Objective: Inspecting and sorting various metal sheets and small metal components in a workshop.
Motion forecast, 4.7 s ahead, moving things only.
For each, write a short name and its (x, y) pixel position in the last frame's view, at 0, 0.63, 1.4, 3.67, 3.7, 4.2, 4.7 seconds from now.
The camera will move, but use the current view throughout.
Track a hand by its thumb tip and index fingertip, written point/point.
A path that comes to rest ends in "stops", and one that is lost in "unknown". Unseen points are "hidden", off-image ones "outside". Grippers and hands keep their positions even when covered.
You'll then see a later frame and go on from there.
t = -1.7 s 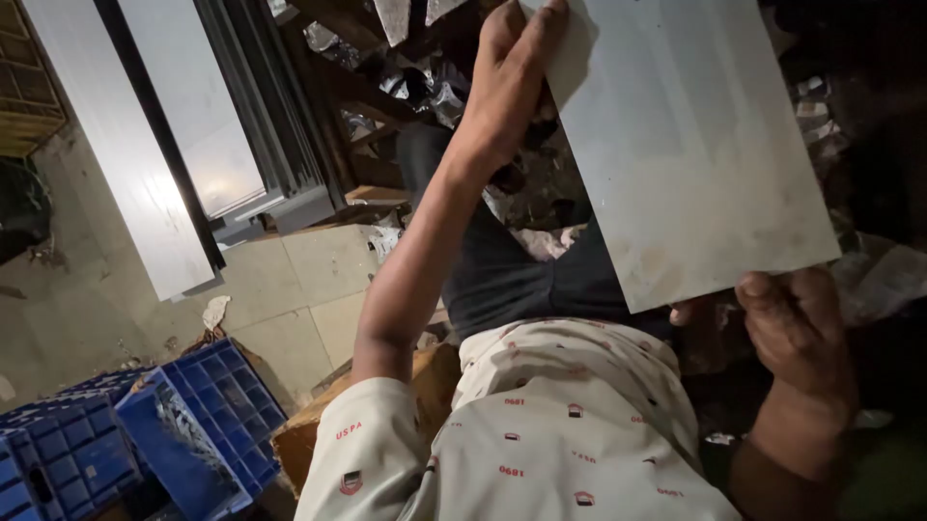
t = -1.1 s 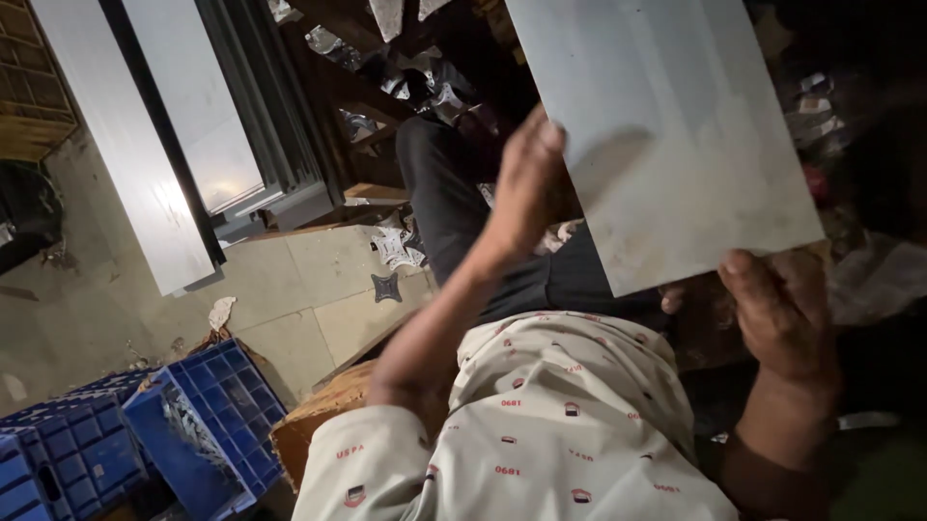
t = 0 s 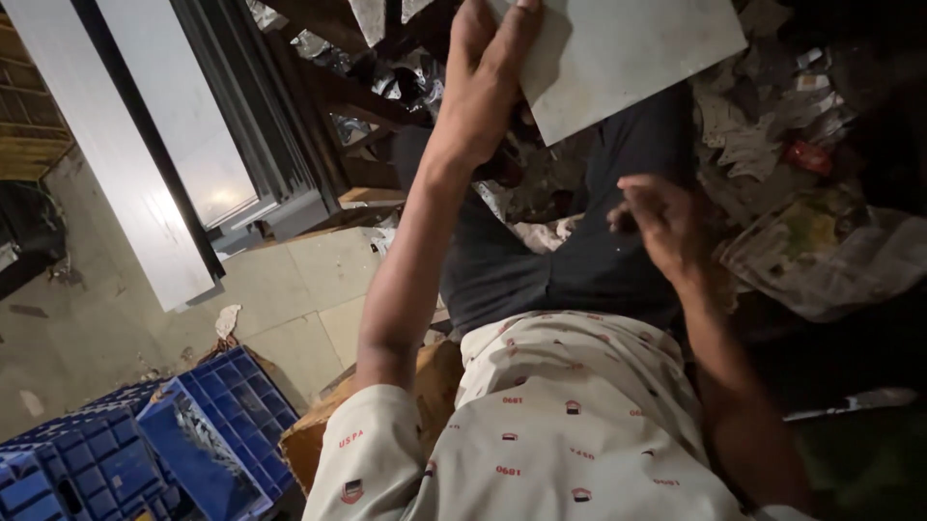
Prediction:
wide grey metal sheet: (626, 51) (606, 39) hidden hidden hidden hidden hidden
left hand: (524, 6)/(529, 16) (512, 37)/(534, 25) outside/(532, 33) unknown
right hand: (632, 188)/(617, 185) (607, 189)/(608, 185) (610, 192)/(609, 191) (616, 189)/(616, 187) (615, 190)/(616, 184) (613, 185)/(614, 181) (604, 184)/(606, 181)

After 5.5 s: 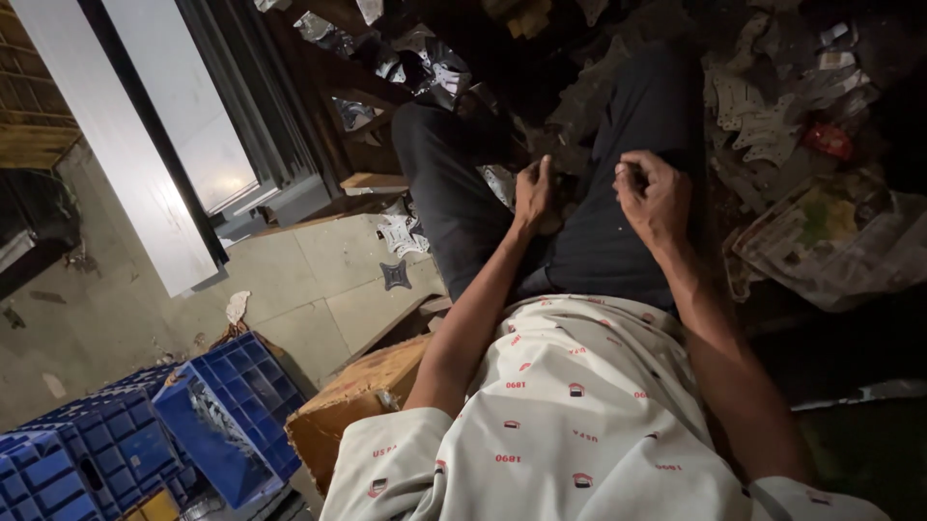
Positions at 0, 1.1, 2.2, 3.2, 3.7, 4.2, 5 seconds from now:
left hand: (546, 155)/(557, 168) (548, 159)/(560, 162) (558, 164)/(559, 166) stops
right hand: (619, 165)/(618, 162) (622, 163)/(620, 160) (835, 116)/(714, 85) (601, 166)/(614, 144) (603, 164)/(616, 143) (601, 164)/(615, 142) (636, 98)/(639, 70)

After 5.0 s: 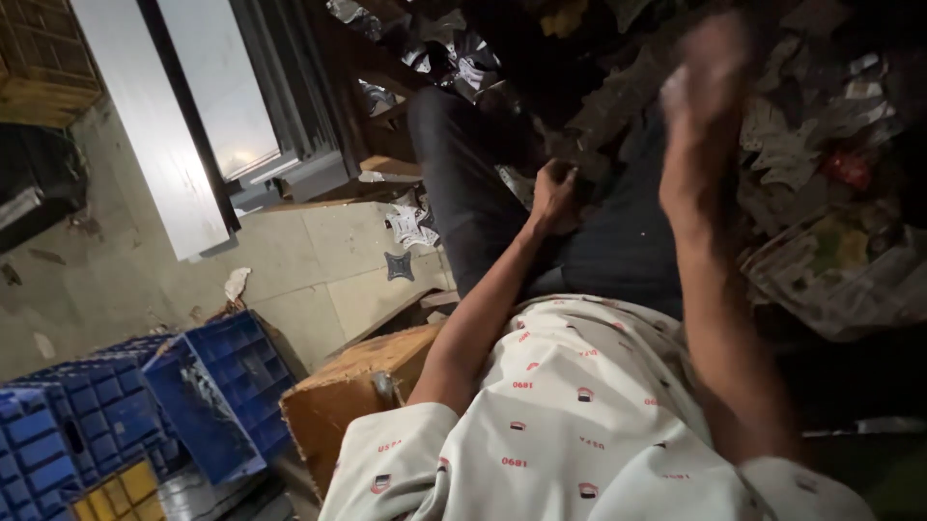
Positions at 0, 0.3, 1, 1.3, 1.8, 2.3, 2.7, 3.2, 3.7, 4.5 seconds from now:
left hand: (576, 170)/(576, 165) (564, 180)/(557, 164) (590, 161)/(588, 161) (589, 151)/(588, 153) (586, 155)/(584, 156) (586, 156)/(581, 155) (565, 139)/(558, 145) (338, 9)/outside (220, 177)/(189, 185) (285, 245)/(216, 246)
right hand: (666, 91)/(670, 66) (376, 228)/(362, 189) (332, 63)/(332, 14) (261, 18)/outside (447, 123)/(451, 112) (584, 132)/(592, 122) (591, 128)/(601, 117) (601, 132)/(611, 119) (607, 121)/(615, 115) (604, 120)/(614, 106)

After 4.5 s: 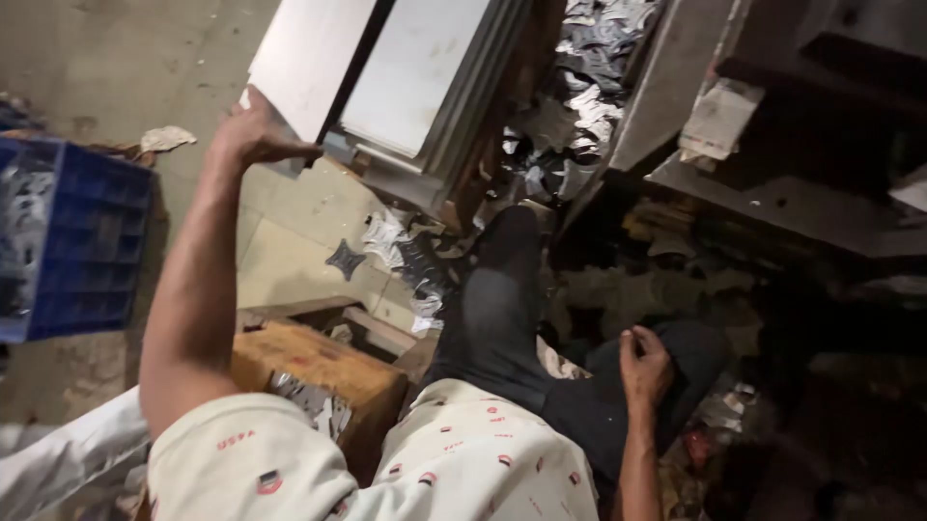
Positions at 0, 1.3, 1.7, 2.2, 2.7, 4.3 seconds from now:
long narrow shiny metal strip: (311, 61) (311, 61) (308, 81) (318, 72) (375, 89) (620, 273)
left hand: (318, 156)/(245, 80) (322, 158)/(246, 92) (317, 153)/(241, 85) (314, 134)/(267, 108) (373, 185)/(295, 132) (504, 134)/(540, 136)
right hand: (627, 332)/(636, 327) (620, 334)/(629, 331) (620, 334)/(629, 331) (620, 337)/(629, 333) (483, 265)/(478, 246) outside/(815, 510)

